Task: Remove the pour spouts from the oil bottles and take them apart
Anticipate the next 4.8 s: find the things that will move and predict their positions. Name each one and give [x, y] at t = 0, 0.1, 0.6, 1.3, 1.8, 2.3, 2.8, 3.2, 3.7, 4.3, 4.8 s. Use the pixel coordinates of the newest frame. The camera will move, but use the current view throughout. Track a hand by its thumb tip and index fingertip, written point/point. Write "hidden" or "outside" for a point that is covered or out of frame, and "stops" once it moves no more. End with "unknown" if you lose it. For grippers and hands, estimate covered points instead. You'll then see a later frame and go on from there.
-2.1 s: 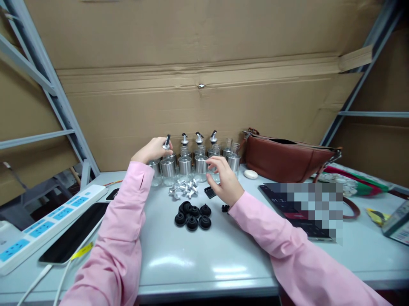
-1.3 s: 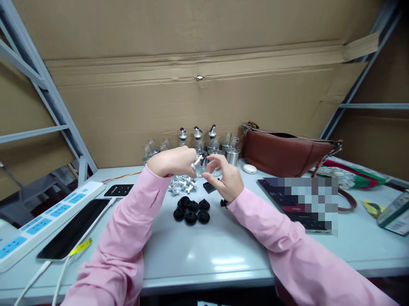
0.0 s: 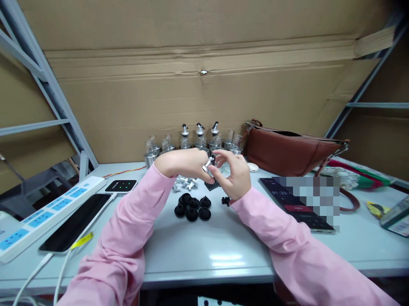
silver pour spout body: [208, 166] [206, 167] [203, 168] [193, 157] [198, 157] [201, 166] [205, 169] [209, 167] [211, 174] [211, 170] hidden
black spout flip cap: [213, 158] [211, 160] [216, 171] [219, 179] stops
small black nozzle tip: hidden hidden hidden hidden hidden [206, 164] [210, 170] [211, 171] [213, 172] [216, 173] hidden
left hand: [213, 182]/[197, 178] [209, 183]/[196, 178] [207, 185]/[196, 179] [200, 172]/[189, 166] [211, 169]/[196, 161] [203, 175]/[197, 175] [209, 175]/[201, 177] [210, 171]/[204, 174] [210, 177]/[203, 178] [210, 175]/[205, 175] [207, 169]/[201, 172]
right hand: [209, 166]/[212, 156] [209, 166]/[210, 158] [213, 163]/[209, 166] [219, 177]/[214, 180] [217, 169]/[214, 171] [209, 169]/[205, 166] [211, 171]/[210, 173] [213, 172]/[213, 176] [213, 179]/[216, 185] [216, 178]/[217, 184] [207, 172]/[212, 182]

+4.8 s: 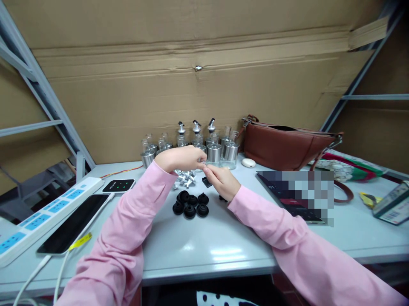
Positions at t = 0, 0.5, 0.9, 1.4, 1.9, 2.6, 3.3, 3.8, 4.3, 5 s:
left hand: [203, 167]/[197, 170] [204, 166]/[195, 167] [203, 166]/[193, 166] [202, 166]/[193, 166] [202, 166]/[193, 166] [202, 167]/[193, 166] [197, 169]/[196, 168] [197, 167]/[196, 169] [196, 172]/[197, 169] [213, 177]/[214, 164]
right hand: [203, 169]/[209, 179] [220, 183]/[219, 187] [214, 186]/[222, 192] [215, 193]/[219, 193] [216, 193]/[221, 195] [216, 199]/[220, 194] [222, 207]/[219, 191] [206, 183]/[206, 179] [203, 189]/[199, 182] [211, 172]/[210, 163]

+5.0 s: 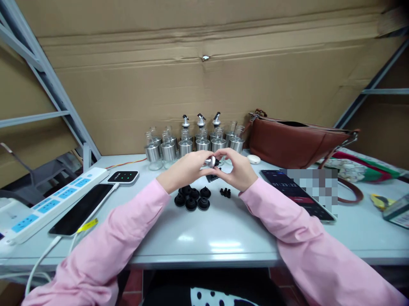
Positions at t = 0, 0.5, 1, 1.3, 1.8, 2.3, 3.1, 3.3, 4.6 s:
silver pour spout body: [210, 162] [205, 169] [201, 169] [199, 169] [196, 169] [195, 172] [197, 176] [196, 175] [197, 160]
black round spout stopper: [217, 162] [215, 172] [213, 171] [214, 172] [202, 170] [201, 173] [204, 177] [202, 175] [206, 160]
left hand: [216, 171]/[218, 159] [212, 167]/[211, 172] [213, 167]/[208, 176] [213, 165]/[211, 188] [199, 151]/[193, 183] [197, 156]/[191, 186] [194, 162]/[198, 179] [192, 161]/[195, 178] [204, 159]/[204, 156]
right hand: [214, 166]/[214, 158] [210, 172]/[209, 172] [210, 172]/[205, 168] [214, 177]/[206, 169] [200, 177]/[200, 169] [198, 181]/[202, 175] [200, 182]/[208, 184] [199, 177]/[207, 183] [204, 165]/[202, 156]

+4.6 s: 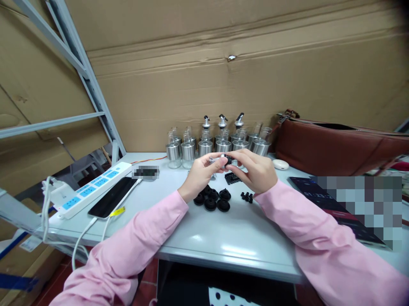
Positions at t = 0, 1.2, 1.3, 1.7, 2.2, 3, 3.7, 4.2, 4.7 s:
silver pour spout body: [219, 160] [222, 160] [222, 159] [219, 160] [227, 168] [222, 166] [221, 160] [226, 165] [230, 169]
black round spout stopper: [229, 160] hidden hidden hidden [234, 170] [229, 163] [228, 157] [232, 163] [236, 170]
left hand: [228, 159]/[226, 156] [234, 163]/[231, 161] [233, 162]/[229, 157] [231, 165]/[228, 156] [234, 178]/[235, 163] [228, 156]/[230, 168] [233, 165]/[229, 155] [229, 171]/[231, 160] [233, 176]/[233, 164]
right hand: [227, 165]/[225, 156] [228, 160]/[228, 164] [227, 157]/[228, 163] [228, 154]/[230, 167] [224, 163]/[238, 173] [227, 163]/[224, 160] [231, 156]/[225, 158] [228, 158]/[231, 170] unknown

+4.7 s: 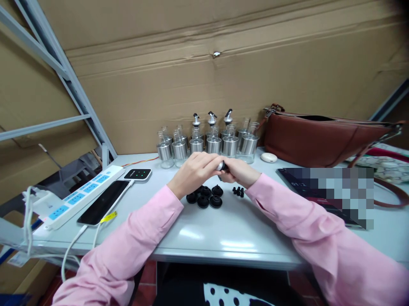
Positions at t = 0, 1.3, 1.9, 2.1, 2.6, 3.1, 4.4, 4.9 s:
silver pour spout body: [220, 166] [210, 158] [215, 163] [216, 164] [217, 165] [204, 163] [207, 165] [209, 167]
black round spout stopper: [225, 167] [219, 157] [220, 162] [221, 164] [224, 164] [212, 163] [217, 165] [217, 165]
left hand: [222, 173]/[223, 160] [222, 165]/[219, 155] [220, 171]/[222, 158] [221, 173]/[224, 160] [219, 173]/[221, 159] [207, 171]/[210, 160] [215, 171]/[212, 162] [216, 170]/[212, 165]

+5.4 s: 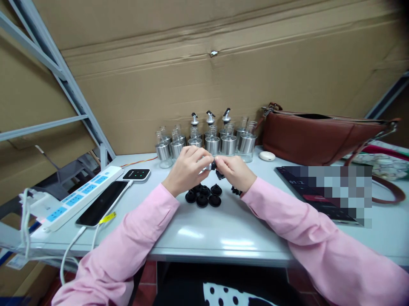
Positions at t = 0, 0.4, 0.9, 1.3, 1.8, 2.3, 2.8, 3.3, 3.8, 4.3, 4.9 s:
silver pour spout body: [206, 167] [204, 164] [203, 159] [201, 158] [200, 160] [192, 162] [192, 168] [195, 168] [191, 163] stops
black round spout stopper: [213, 164] [212, 160] [213, 160] [213, 157] [211, 159] [211, 167] [210, 182] stops
glass and steel oil bottle with spout: [195, 135] [195, 135] [195, 135] [195, 135] [195, 135] [195, 135] [195, 135] [195, 135] [195, 135] [195, 133] [200, 61]
left hand: [210, 167]/[211, 163] [206, 161]/[210, 159] [196, 156]/[199, 156] [206, 164]/[204, 158] [208, 165]/[204, 160] [195, 168]/[193, 160] [193, 175]/[193, 160] [200, 173]/[197, 160] [190, 133]/[186, 125] [199, 123]/[197, 120] [188, 32]/[180, 20]
right hand: [214, 158]/[221, 172] [215, 153]/[220, 171] [215, 160]/[214, 163] [217, 160]/[214, 156] [214, 161]/[211, 157] [215, 168]/[208, 164] [216, 178]/[205, 179] [212, 179]/[204, 180] [214, 167]/[210, 169] [219, 161]/[214, 163] [226, 146]/[230, 129]

